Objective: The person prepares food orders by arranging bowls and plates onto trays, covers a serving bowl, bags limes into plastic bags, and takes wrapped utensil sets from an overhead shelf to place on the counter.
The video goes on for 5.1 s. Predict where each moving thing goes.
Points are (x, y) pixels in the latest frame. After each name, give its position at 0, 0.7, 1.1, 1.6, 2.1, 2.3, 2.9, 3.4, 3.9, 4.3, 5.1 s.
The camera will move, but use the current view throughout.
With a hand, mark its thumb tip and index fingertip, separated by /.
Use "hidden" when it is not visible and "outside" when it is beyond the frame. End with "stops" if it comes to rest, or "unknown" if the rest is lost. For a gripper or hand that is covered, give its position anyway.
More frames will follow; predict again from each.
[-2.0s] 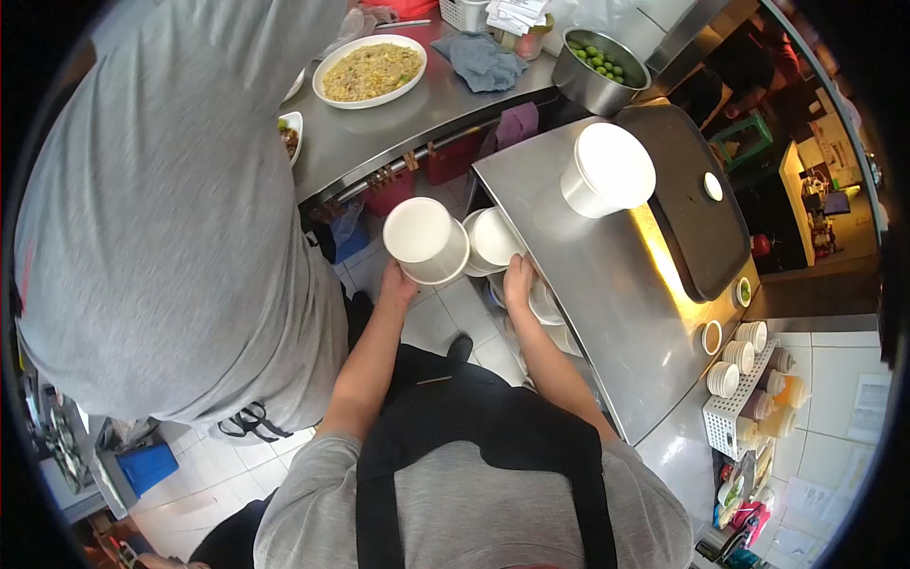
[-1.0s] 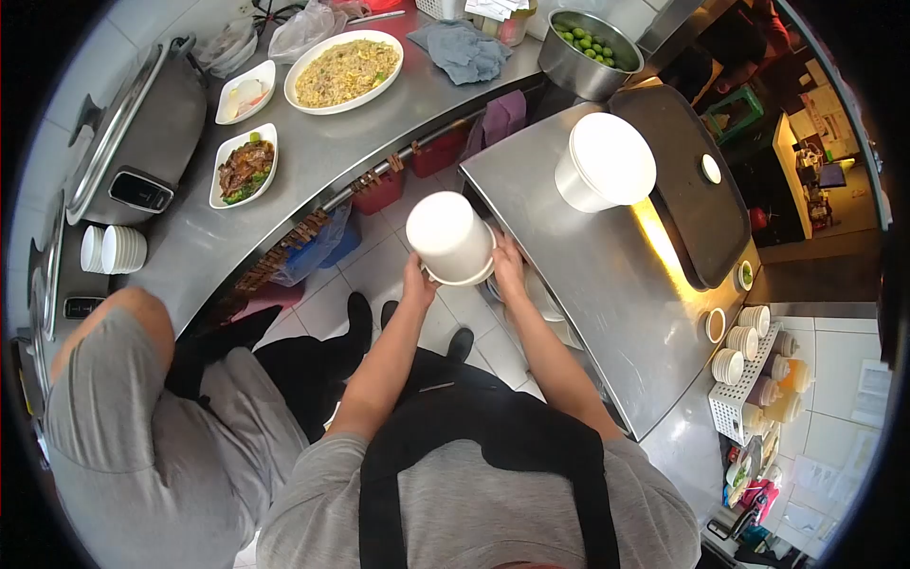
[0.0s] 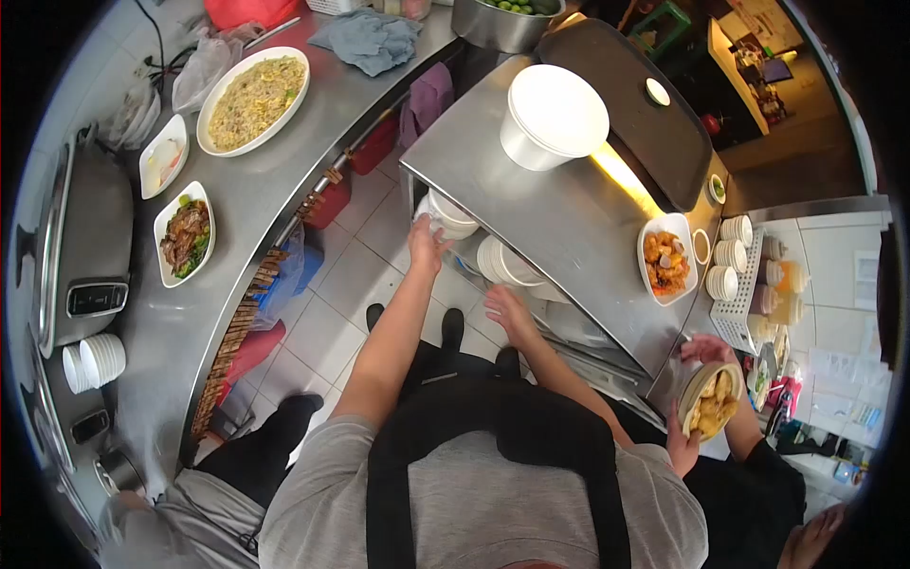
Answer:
white printed order slip: hidden (385, 203) (382, 235) (440, 249) hidden hidden hidden hidden hidden (463, 292) (353, 291)
tall stack of white paper bowls: (508, 262) (508, 262) (508, 262) (506, 261) (492, 265) (487, 270) (486, 273) (490, 269) (495, 259) stops
short stack of white paper bowls: hidden hidden hidden hidden (496, 303) (479, 310) (474, 314) (478, 314) (491, 304) (641, 81) (640, 194)
left hand: (426, 208)/(427, 213) (373, 217)/(369, 196) (361, 255)/(369, 213) (414, 268)/(433, 224) (459, 252)/(488, 275) (455, 263)/(482, 278) (452, 267)/(481, 284) (456, 267)/(482, 281) (472, 249)/(502, 262) (445, 248)/(451, 274) (264, 216)/(343, 243)
right hand: (499, 284)/(494, 281) (473, 217)/(465, 237) (570, 283)/(562, 287) (542, 270)/(543, 261) (508, 324)/(525, 288) (491, 336)/(519, 290) (491, 320)/(516, 281) (501, 301)/(511, 286) (504, 313)/(512, 290) (597, 152)/(619, 132) (657, 214)/(703, 190)

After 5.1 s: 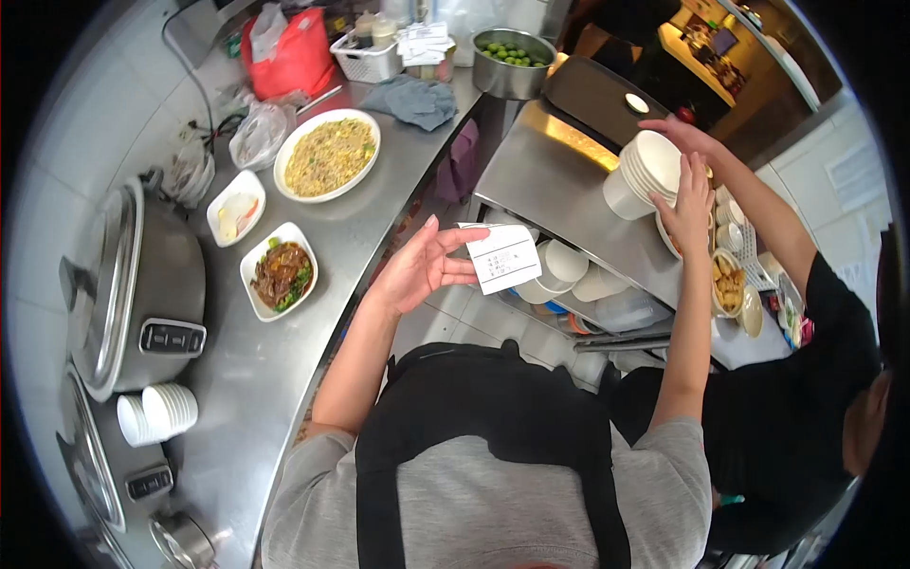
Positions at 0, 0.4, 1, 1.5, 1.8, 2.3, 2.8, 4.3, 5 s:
white printed order slip: (503, 257) (744, 362) (741, 393) hidden hidden hidden hidden hidden hidden
short stack of white paper bowls: (653, 166) (732, 165) (732, 165) hidden hidden hidden hidden hidden hidden
white dish of beef and broccoli: (280, 272) (280, 272) (280, 272) (280, 272) (280, 272) (286, 277) (525, 145) (588, 92) (588, 92)
dark serving tray: (604, 102) (604, 102) (604, 102) (604, 102) (604, 102) (604, 102) (636, 118) (609, 139) (609, 139)
left hand: (431, 210)/(487, 229) (588, 276)/(608, 288) (508, 278)/(529, 281) (425, 299)/(441, 301) (322, 305)/(332, 305) (267, 308)/(273, 304) (496, 149)/(501, 151) (402, 170)/(410, 171) (504, 164)/(510, 140)
right hand: (665, 182)/(686, 156) (742, 362)/(742, 348) (737, 393)/(735, 378) (723, 357)/(719, 345) (584, 293)/(578, 291) (571, 198)/(575, 188) (593, 135)/(603, 133) unknown

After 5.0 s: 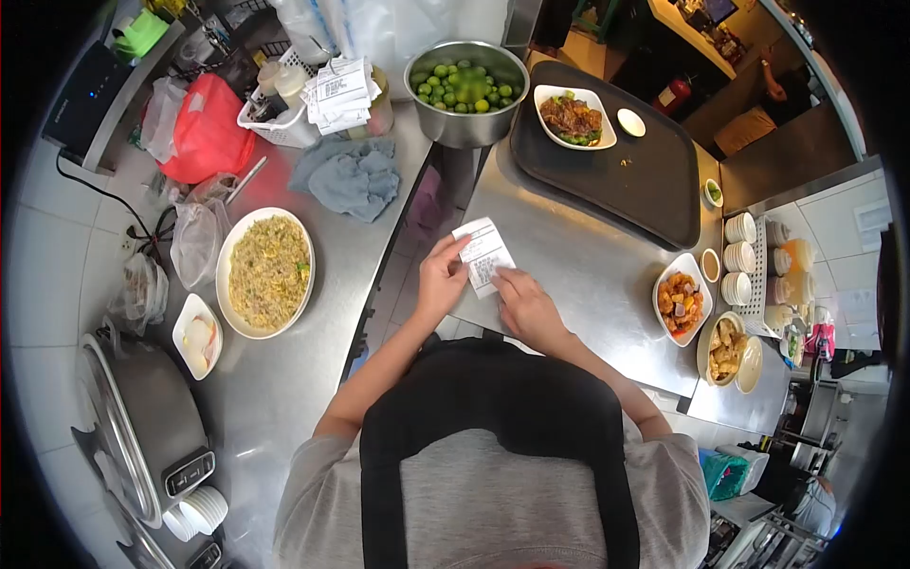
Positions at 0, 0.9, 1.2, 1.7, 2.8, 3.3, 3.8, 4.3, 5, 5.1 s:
white printed order ticket: (485, 256) (284, 89) (332, 71) (347, 85) stops
small translucent squeeze bottle: hidden hidden (779, 319) (775, 320) (633, 106) (657, 120) (831, 286) (776, 321) stops
left hand: (464, 265)/(469, 232) (301, 53)/(291, 49) (319, 32)/(307, 32) (325, 96)/(290, 94) (374, 254)/(365, 238) (398, 248)/(392, 230) (469, 246)/(466, 227) (516, 248)/(515, 228) (359, 308)/(365, 301) (377, 312)/(383, 304)
right hand: (507, 306)/(495, 282) (723, 280)/(738, 262) (787, 335)/(797, 340) (777, 323)/(787, 317) (613, 107)/(609, 95) (633, 114)/(632, 104) (821, 270)/(830, 280) (792, 323)/(796, 330) (733, 335)/(729, 329) (709, 351)/(703, 345)

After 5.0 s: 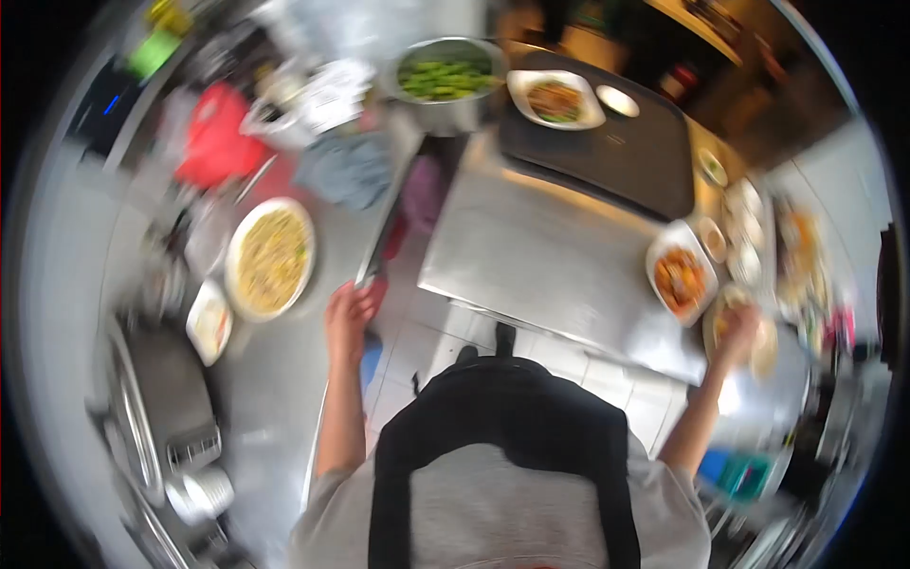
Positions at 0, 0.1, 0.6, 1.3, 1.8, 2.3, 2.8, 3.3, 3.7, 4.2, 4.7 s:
round white plate: hidden hidden hidden hidden hidden hidden hidden hidden (728, 462) (763, 443) (771, 387)
left hand: (350, 285)/(358, 279) (366, 288)/(374, 282) (536, 308)/(540, 298) (703, 381)/(699, 373) (717, 368)/(709, 361) (703, 344)/(693, 339) (684, 340)/(675, 336) (863, 185)/(860, 169) unknown
right hand: (739, 309)/(735, 304) (710, 325)/(704, 319) (671, 403)/(667, 400) (728, 377)/(726, 374) (732, 379)/(730, 374) (729, 356)/(727, 350) (726, 355)/(725, 349) (744, 377)/(745, 371) (725, 482)/(731, 484) (761, 465)/(769, 463) (781, 400)/(786, 391)

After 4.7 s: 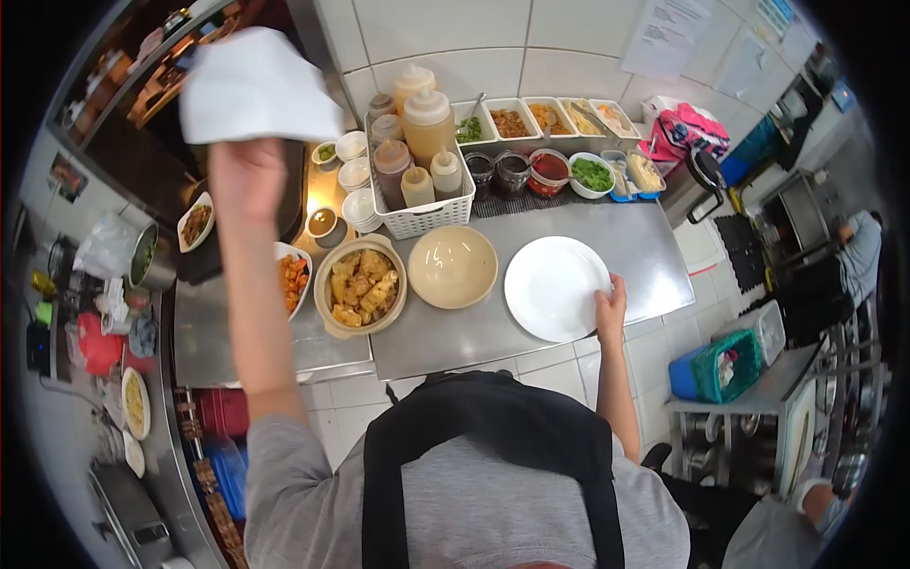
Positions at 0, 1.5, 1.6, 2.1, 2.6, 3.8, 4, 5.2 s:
small translucent squeeze bottle: (446, 172) (446, 172) (446, 172) (446, 172) (446, 172) (446, 172) (446, 172) (478, 254)
round white plate: (557, 289) (441, 288) stops
white paper napkin: (259, 91) (547, 298) (547, 298) (547, 298) hidden hidden hidden hidden
beige clay pot of food: (361, 284) (361, 284) (361, 284) (359, 286) (512, 286) (471, 286) (429, 289) (429, 289)
beige ceramic pot lid: (452, 267) (452, 267) (452, 267) (452, 267) (452, 267) (352, 340) (331, 372) (324, 362)
left hand: (218, 117)/(234, 91) (451, 339)/(460, 332) (391, 344)/(397, 336) (342, 329)/(326, 306) (470, 325)/(451, 286) (336, 373)/(324, 346) (315, 402)/(305, 377) (296, 388)/(295, 360)
right hand: (600, 290)/(605, 272) (573, 276)/(571, 269) (561, 265)/(559, 256) (374, 236)/(376, 234) (570, 240)/(556, 231) (520, 270)/(512, 251) (494, 220)/(496, 202) (450, 280)/(442, 251)

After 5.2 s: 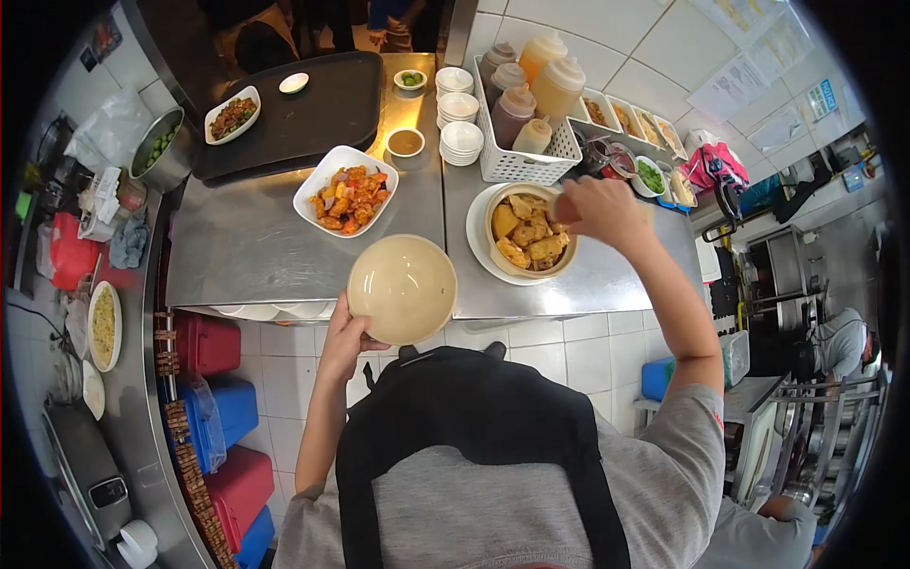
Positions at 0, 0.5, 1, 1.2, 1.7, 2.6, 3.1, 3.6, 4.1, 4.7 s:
small translucent squeeze bottle: (604, 211) (613, 222) (567, 137) stops
beige ceramic pot lid: (402, 289) (398, 289) (460, 213) (563, 183) (594, 199) (530, 228) stops
white dish of sweet and sour pork: (347, 193) (347, 193) (347, 193) (347, 193) (347, 193) (345, 194) (354, 205) (617, 216) stops
metal spoon: hidden hidden hidden hidden hidden hidden hidden (655, 162) (665, 200) (677, 198)
left hand: (370, 314)/(365, 282) (366, 314)/(359, 280) (435, 232)/(425, 203) (523, 171)/(521, 143) (552, 161)/(555, 132) (297, 191)/(307, 186) (333, 248)/(332, 228) (601, 238)/(592, 217) (610, 227)/(604, 215) (608, 225)/(604, 217)
right hand: (576, 227)/(577, 199) (591, 204)/(597, 185) (572, 130)/(592, 113) (605, 145)/(578, 145) (613, 187)/(614, 177) (573, 209)/(588, 187) (646, 164)/(647, 163) (674, 162)/(667, 160) (692, 193)/(681, 192) (707, 201)/(698, 198)

